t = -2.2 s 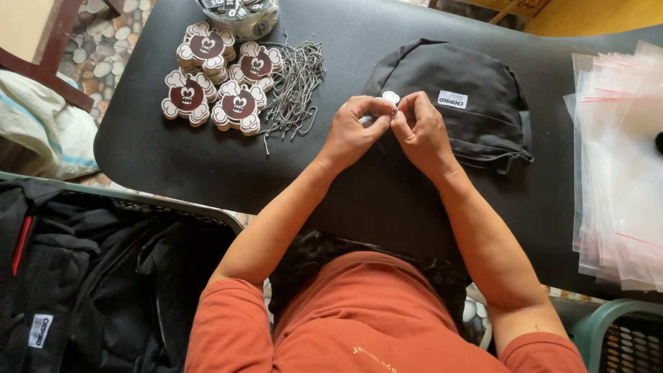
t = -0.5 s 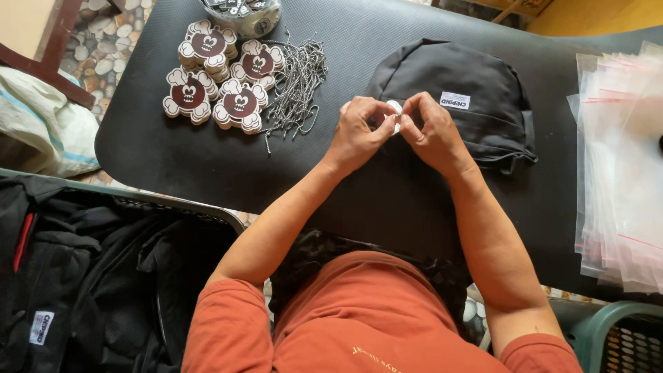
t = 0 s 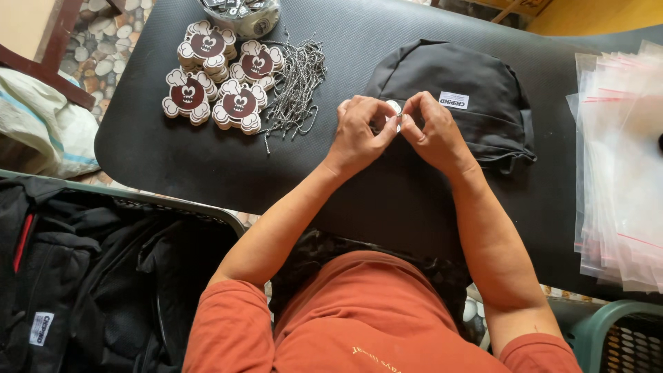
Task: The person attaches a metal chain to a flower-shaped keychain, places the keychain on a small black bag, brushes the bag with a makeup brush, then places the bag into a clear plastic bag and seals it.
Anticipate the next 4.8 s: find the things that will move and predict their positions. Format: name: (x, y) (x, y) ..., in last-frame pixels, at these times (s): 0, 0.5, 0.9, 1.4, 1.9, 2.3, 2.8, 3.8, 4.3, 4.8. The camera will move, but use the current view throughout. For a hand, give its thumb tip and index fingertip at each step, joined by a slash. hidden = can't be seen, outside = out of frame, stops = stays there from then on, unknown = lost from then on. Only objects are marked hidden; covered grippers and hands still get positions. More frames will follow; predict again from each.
left hand: (398, 121)/(394, 117) (403, 126)/(400, 121) (402, 123)/(402, 119) (396, 117)/(392, 107) (397, 118)/(395, 107) (394, 114)/(392, 104) (395, 111)/(393, 93) (386, 106)/(387, 95) (390, 105)/(391, 95) (391, 115)/(390, 99)
right hand: (404, 118)/(406, 113) (406, 122)/(409, 114) (407, 121)/(409, 114) (387, 127)/(392, 127) (383, 124)/(391, 128) (379, 126)/(389, 130) (384, 126)/(390, 125) (391, 117)/(396, 111) (395, 112)/(397, 110) (391, 131)/(397, 100)

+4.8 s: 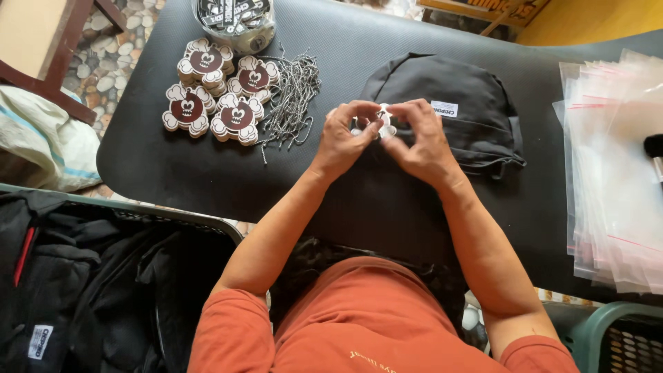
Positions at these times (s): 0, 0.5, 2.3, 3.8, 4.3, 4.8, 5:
flower-shaped keychain with chain: (373, 120) (374, 118) (398, 105) stops
makeup brush: (659, 168) (659, 168) outside (496, 86) (507, 82) (590, 77) (594, 88)
left hand: (382, 124)/(381, 109) (394, 129)/(394, 107) (390, 86)/(370, 85) (430, 112)/(425, 119) (428, 117)/(424, 120) (422, 113)/(419, 120) (421, 130)/(445, 110)
right hand: (383, 140)/(387, 110) (385, 131)/(384, 107) outside (510, 64)/(501, 82) (525, 64)/(507, 80) (616, 85)/(602, 88) (592, 93)/(591, 91)

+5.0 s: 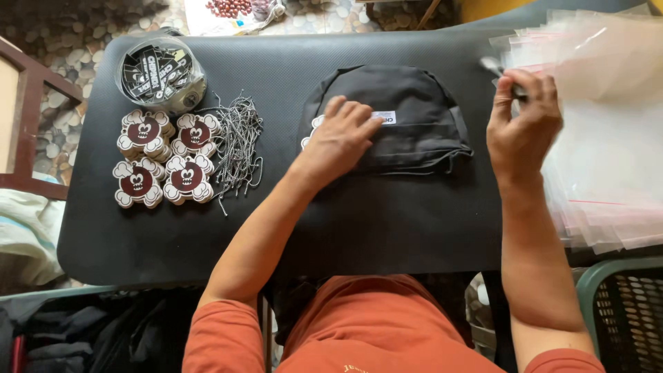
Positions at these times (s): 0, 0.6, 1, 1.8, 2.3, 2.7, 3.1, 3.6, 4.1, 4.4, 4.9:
small black bag: (386, 121) (386, 121) (386, 121) (386, 121) (383, 124) (437, 87) (377, 149) (377, 156) stops
makeup brush: (503, 77) (433, 104) (485, 95) (469, 104) (508, 95) (607, 11) (480, 50) (422, 106) (416, 121) (444, 137) (413, 202)
left hand: (367, 144)/(381, 121) (387, 167)/(391, 155) (383, 163)/(382, 162) (366, 173)/(369, 159) (373, 183)/(366, 150) (361, 140)/(363, 124) (344, 143)/(354, 143) (331, 144)/(327, 140) (330, 144)/(322, 141) (328, 144)/(319, 143) (329, 143)/(325, 140)
right hand: (507, 78)/(508, 75) (454, 99)/(448, 93) (487, 102)/(487, 95) (460, 97)/(455, 86) (468, 116)/(489, 108) (597, 35)/(565, 36) (508, 82)/(495, 56) (433, 105)/(427, 105) (423, 116)/(418, 119) (455, 117)/(460, 130) (416, 171)/(413, 194)

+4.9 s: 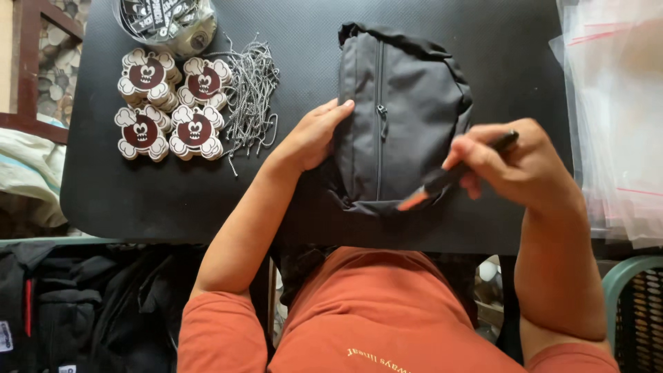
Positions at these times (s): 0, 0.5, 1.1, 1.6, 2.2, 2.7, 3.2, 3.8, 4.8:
small black bag: (401, 121) (402, 122) (401, 123) (403, 84) (424, 130) (411, 122) stops
makeup brush: (448, 178) (467, 61) (488, 54) (574, 43) (594, 55) (439, 31) (440, 137) (505, 48) (469, 87)
left hand: (353, 103)/(346, 100) (351, 101)/(343, 101) (359, 110)/(366, 111) (383, 83)/(398, 42) (373, 122)/(404, 129) (333, 108)/(355, 63) (332, 106)/(357, 62) (335, 106)/(369, 80) (336, 107)/(368, 82)
right hand: (457, 143)/(449, 169) (472, 59)/(471, 56) (498, 52)/(486, 52) (610, 53)/(588, 45) (617, 62)/(606, 62) (448, 45)/(448, 24) (438, 111)/(431, 133) (516, 39)/(511, 43) (500, 67)/(482, 82)

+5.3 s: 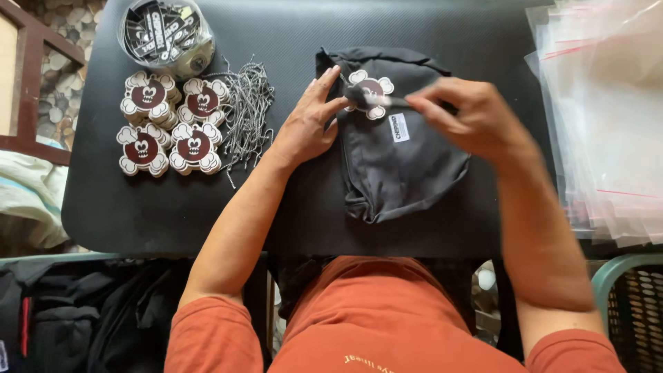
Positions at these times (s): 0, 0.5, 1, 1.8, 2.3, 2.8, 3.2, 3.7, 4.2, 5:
makeup brush: (409, 103) (508, 78) (468, 176) (503, 91) (530, 103) stops
left hand: (330, 122)/(351, 104) (329, 123)/(355, 102) (329, 123)/(354, 101) (327, 123)/(355, 101) (329, 117)/(344, 86) (342, 115)/(340, 94) (365, 137)/(366, 97) (360, 131)/(345, 110) (363, 138)/(351, 125) (360, 135)/(351, 128)
right hand: (415, 106)/(411, 104) (525, 76)/(521, 80) (501, 158)/(484, 169) (515, 119)/(520, 110) (516, 132)/(546, 127) (456, 121)/(460, 96) (435, 102)/(447, 74) (443, 101)/(446, 78) (592, 66)/(618, 68) (591, 82)/(596, 86)

